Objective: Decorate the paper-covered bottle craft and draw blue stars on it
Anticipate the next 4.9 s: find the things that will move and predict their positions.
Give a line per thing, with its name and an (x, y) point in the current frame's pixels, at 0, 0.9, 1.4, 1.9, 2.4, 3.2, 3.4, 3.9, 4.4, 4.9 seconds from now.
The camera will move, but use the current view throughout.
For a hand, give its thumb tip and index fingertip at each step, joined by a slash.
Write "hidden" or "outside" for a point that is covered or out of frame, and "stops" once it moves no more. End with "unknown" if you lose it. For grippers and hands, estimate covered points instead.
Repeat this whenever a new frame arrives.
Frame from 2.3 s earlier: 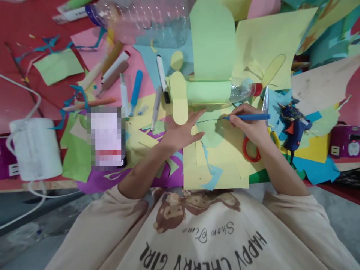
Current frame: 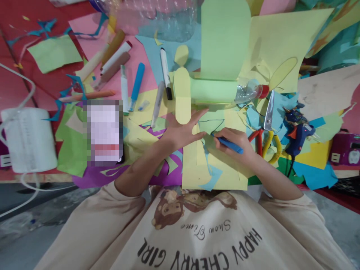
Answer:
blue marker pen: (228, 143) (222, 152) (248, 130) (233, 119) (231, 117) (230, 124) (229, 127) (229, 131) (227, 135) (225, 142)
right hand: (215, 141)/(218, 146) (209, 148)/(210, 151) (225, 127)/(226, 128) (219, 117)/(220, 116) (218, 117)/(218, 114) (217, 122)/(218, 123) (217, 126)/(217, 127) (215, 129)/(217, 132) (213, 135)/(217, 140) (212, 143)/(215, 147)

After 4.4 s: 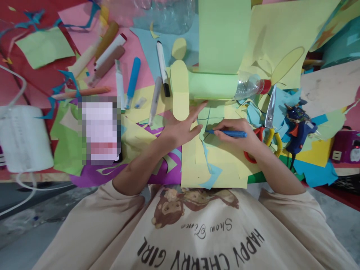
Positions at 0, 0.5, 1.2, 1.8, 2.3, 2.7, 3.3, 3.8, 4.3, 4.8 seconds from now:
blue marker pen: (227, 133) (225, 140) (232, 118) (231, 116) (232, 118) (234, 123) (239, 126) (241, 128) (239, 129) (232, 127)
right hand: (212, 133)/(217, 138) (211, 142)/(214, 146) (218, 119)/(217, 114) (218, 117)/(217, 112) (219, 118)/(217, 114) (222, 121)/(224, 123) (228, 126)/(232, 129) (229, 130)/(237, 132) (230, 133)/(239, 134) (219, 124)/(217, 123)

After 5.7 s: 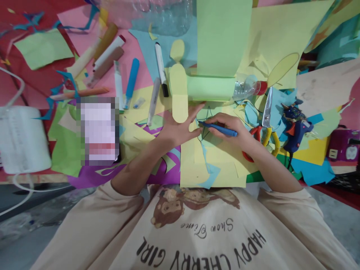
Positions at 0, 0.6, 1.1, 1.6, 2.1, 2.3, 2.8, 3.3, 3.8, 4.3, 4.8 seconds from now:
blue marker pen: (219, 129) (227, 131) (233, 130) (237, 128) (242, 125) (244, 121) (228, 134) (226, 134) (224, 140) (229, 138) (226, 136)
right hand: (208, 129)/(205, 128) (215, 132)/(217, 133) (222, 133)/(228, 134) (228, 132)/(238, 131) (230, 128)/(238, 131) (231, 117)/(227, 121) (213, 132)/(215, 133) (213, 132)/(217, 136) (212, 139)/(216, 145) (214, 136)/(216, 140) (213, 134)/(217, 138)

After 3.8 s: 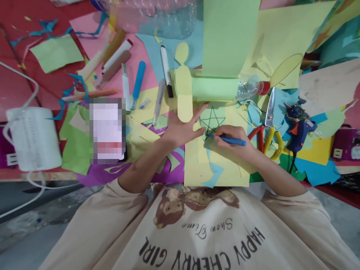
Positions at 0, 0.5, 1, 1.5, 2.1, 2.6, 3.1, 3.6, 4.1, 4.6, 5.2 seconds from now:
blue marker pen: (228, 140) (233, 137) (230, 135) (228, 141) (232, 134) (230, 138) (236, 133) (232, 135) (230, 140) (228, 142) (233, 135)
right hand: (216, 138)/(219, 144) (217, 135)/(220, 139) (216, 133)/(221, 137) (215, 139)/(220, 146) (217, 132)/(222, 136) (216, 137)/(222, 142) (220, 128)/(222, 134) (218, 134)/(220, 135) (218, 138)/(222, 143) (216, 141)/(218, 145) (219, 134)/(222, 136)

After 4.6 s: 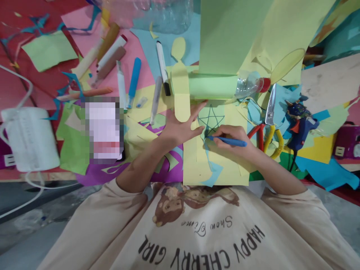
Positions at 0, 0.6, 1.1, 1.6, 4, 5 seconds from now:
blue marker pen: (227, 141) (233, 134) (230, 139) (233, 134) (241, 126) (232, 123)
right hand: (215, 140)/(217, 144) (218, 132)/(221, 135) (217, 137)/(220, 140) (219, 132)/(221, 134) (222, 122)/(226, 127) (216, 122)/(220, 124)

